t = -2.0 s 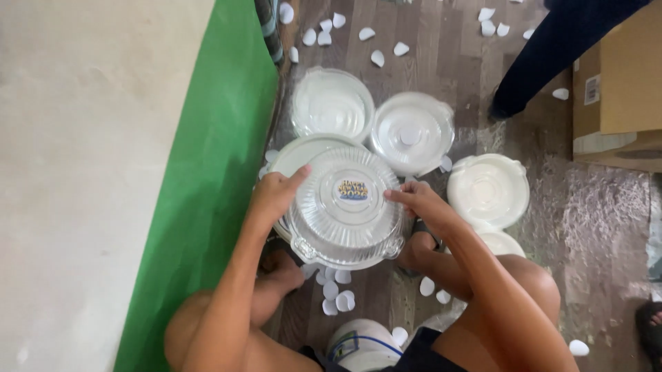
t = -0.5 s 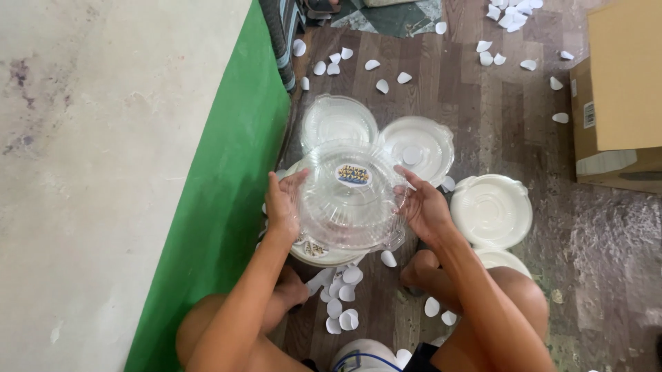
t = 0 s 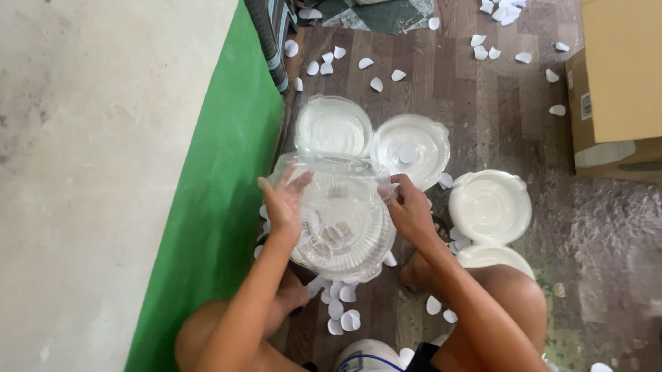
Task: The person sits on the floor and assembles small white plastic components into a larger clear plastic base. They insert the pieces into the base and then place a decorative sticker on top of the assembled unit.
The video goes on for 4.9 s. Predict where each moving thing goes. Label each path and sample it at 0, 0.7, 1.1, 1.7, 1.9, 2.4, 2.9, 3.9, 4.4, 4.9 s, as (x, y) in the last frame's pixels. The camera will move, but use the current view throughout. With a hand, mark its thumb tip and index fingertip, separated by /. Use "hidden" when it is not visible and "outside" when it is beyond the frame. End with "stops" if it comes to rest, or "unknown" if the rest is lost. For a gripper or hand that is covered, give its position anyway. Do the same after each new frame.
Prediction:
clear plastic dome lid with sticker: (336, 202) (372, 143) (398, 129) (362, 123) (346, 125) (345, 126) (358, 127) (417, 108) (442, 127) (411, 146)
plain clear plastic dome lid: (339, 227) (324, 253) (333, 235) (343, 226) (342, 225) (345, 233) (354, 240) (315, 214) (316, 214) (321, 206)
left hand: (254, 181)/(294, 166) (371, 207)/(354, 200) (366, 198)/(345, 182) (357, 224)/(345, 174) (352, 226)/(341, 174) (348, 239)/(337, 189) (354, 268)/(349, 222) (299, 246)/(270, 202) (300, 243)/(273, 200) (304, 234)/(277, 193)
right hand: (382, 189)/(388, 182) (408, 186)/(397, 194) (430, 173)/(416, 179) (427, 155)/(407, 164) (418, 156)/(401, 170) (411, 152)/(402, 176) (422, 145)/(412, 171) (423, 146)/(419, 142) (429, 169)/(415, 160) (403, 163)/(406, 171)

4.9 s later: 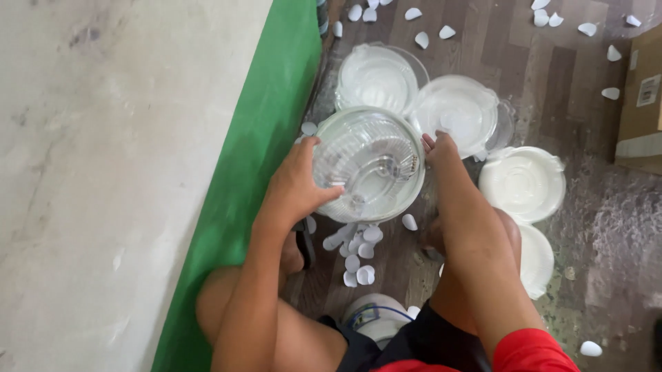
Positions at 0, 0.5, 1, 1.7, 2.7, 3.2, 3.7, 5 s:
plain clear plastic dome lid: (366, 163) (373, 172) (367, 172) (449, 112) (427, 119) (441, 122) (457, 129) (371, 169)
left hand: (345, 190)/(320, 143) (354, 191)/(328, 139) (334, 152)/(314, 128) (335, 129)/(343, 135) (365, 175)/(365, 182) (379, 188)/(379, 185) (367, 186)/(371, 189) (323, 129)/(323, 126)
right hand: (435, 131)/(435, 141) (429, 120)/(421, 128) (408, 157)/(427, 137) (500, 133)/(489, 132) (478, 134)/(471, 138) (489, 136)/(480, 139) (511, 139)/(484, 142) (407, 168)/(424, 181)

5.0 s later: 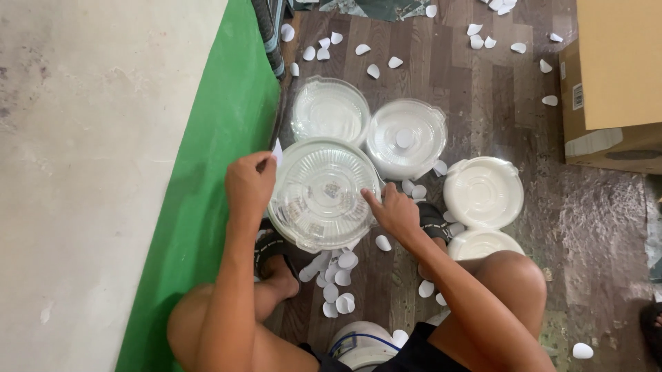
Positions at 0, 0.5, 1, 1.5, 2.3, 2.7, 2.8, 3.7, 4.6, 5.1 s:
oval printed sticker: (276, 153) (363, 192) (376, 180) (378, 174) (373, 171) (371, 175) (370, 175) (373, 184) (376, 174) (369, 173)
left hand: (275, 163)/(277, 160) (362, 200)/(365, 189) (381, 185)/(380, 175) (381, 178)/(382, 170) (371, 169)/(377, 164) (371, 173)/(375, 166) (371, 174)/(375, 167) (374, 180)/(378, 174) (371, 176)/(376, 175) (367, 184)/(367, 180)
right hand: (362, 189)/(383, 200) (366, 190)/(360, 181) (378, 181)/(374, 175) (380, 181)/(378, 175) (373, 177)/(371, 169) (370, 179)/(369, 174) (370, 180)/(368, 175) (375, 185)/(370, 181) (374, 182)/(380, 168) (369, 181)/(372, 177)

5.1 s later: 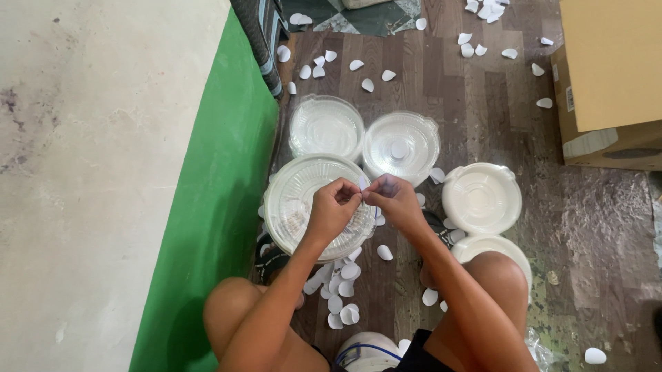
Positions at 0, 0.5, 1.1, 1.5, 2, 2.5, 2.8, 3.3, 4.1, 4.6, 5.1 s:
oval printed sticker: (362, 187) (356, 189) (357, 186) (354, 185) (353, 184) (352, 182) (354, 181) (351, 180) (348, 182) (342, 193) (342, 188)
left hand: (360, 197)/(360, 194) (359, 198)/(355, 198) (356, 198)/(351, 196) (354, 199)/(352, 196) (352, 195)/(352, 187) (352, 194)/(351, 186) (352, 197)/(352, 185) (351, 196)/(349, 184) (344, 195)/(347, 186) (339, 197)/(345, 189) (339, 195)/(342, 188)
right hand: (362, 195)/(366, 190) (358, 200)/(363, 193) (358, 201)/(362, 194) (356, 201)/(357, 193) (354, 198)/(357, 189) (352, 197)/(354, 191) (352, 196)/(355, 190) (350, 195)/(352, 190) (346, 197)/(349, 189) (340, 198)/(348, 187) (341, 199)/(349, 184)

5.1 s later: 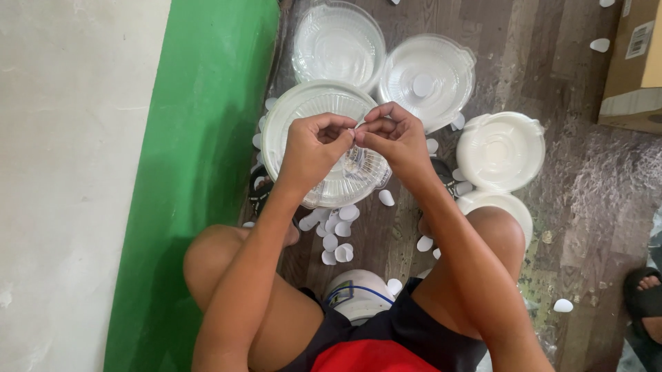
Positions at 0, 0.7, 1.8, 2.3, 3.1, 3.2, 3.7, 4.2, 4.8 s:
oval printed sticker: (358, 125) (352, 126) (343, 126) (342, 127) (344, 129) (346, 129) (348, 124) stops
left hand: (354, 134)/(359, 126) (351, 138)/(354, 128) (350, 137)/(329, 95) (358, 138)/(353, 111) (361, 140)/(357, 117) (362, 140)/(357, 116) (365, 138)/(360, 111) stops
right hand: (354, 139)/(365, 121) (352, 139)/(360, 121) (352, 140)/(366, 119) (358, 142)/(375, 122) (358, 143)/(374, 123) (359, 142)/(374, 123) (365, 137)/(380, 119) (365, 136)/(380, 119) (369, 130)/(383, 118)

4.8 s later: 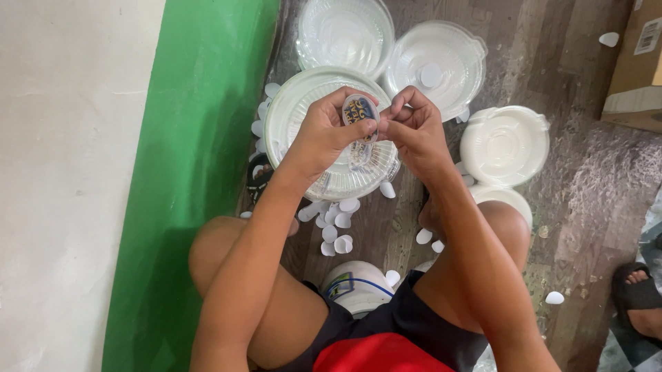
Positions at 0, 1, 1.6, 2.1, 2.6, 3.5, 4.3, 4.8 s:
oval printed sticker: (359, 113) (364, 102) (374, 92) (384, 105) (384, 86) (365, 87) stops
left hand: (378, 127)/(376, 104) (382, 113)/(368, 87) (375, 105)/(372, 109) (382, 111)/(384, 118) (387, 104)/(386, 103) (376, 98)/(372, 100) stops
right hand: (379, 123)/(394, 111) (380, 113)/(390, 101) (375, 106)/(377, 96) (384, 118)/(386, 99) (389, 109)/(386, 97) (370, 105)/(370, 90) stops

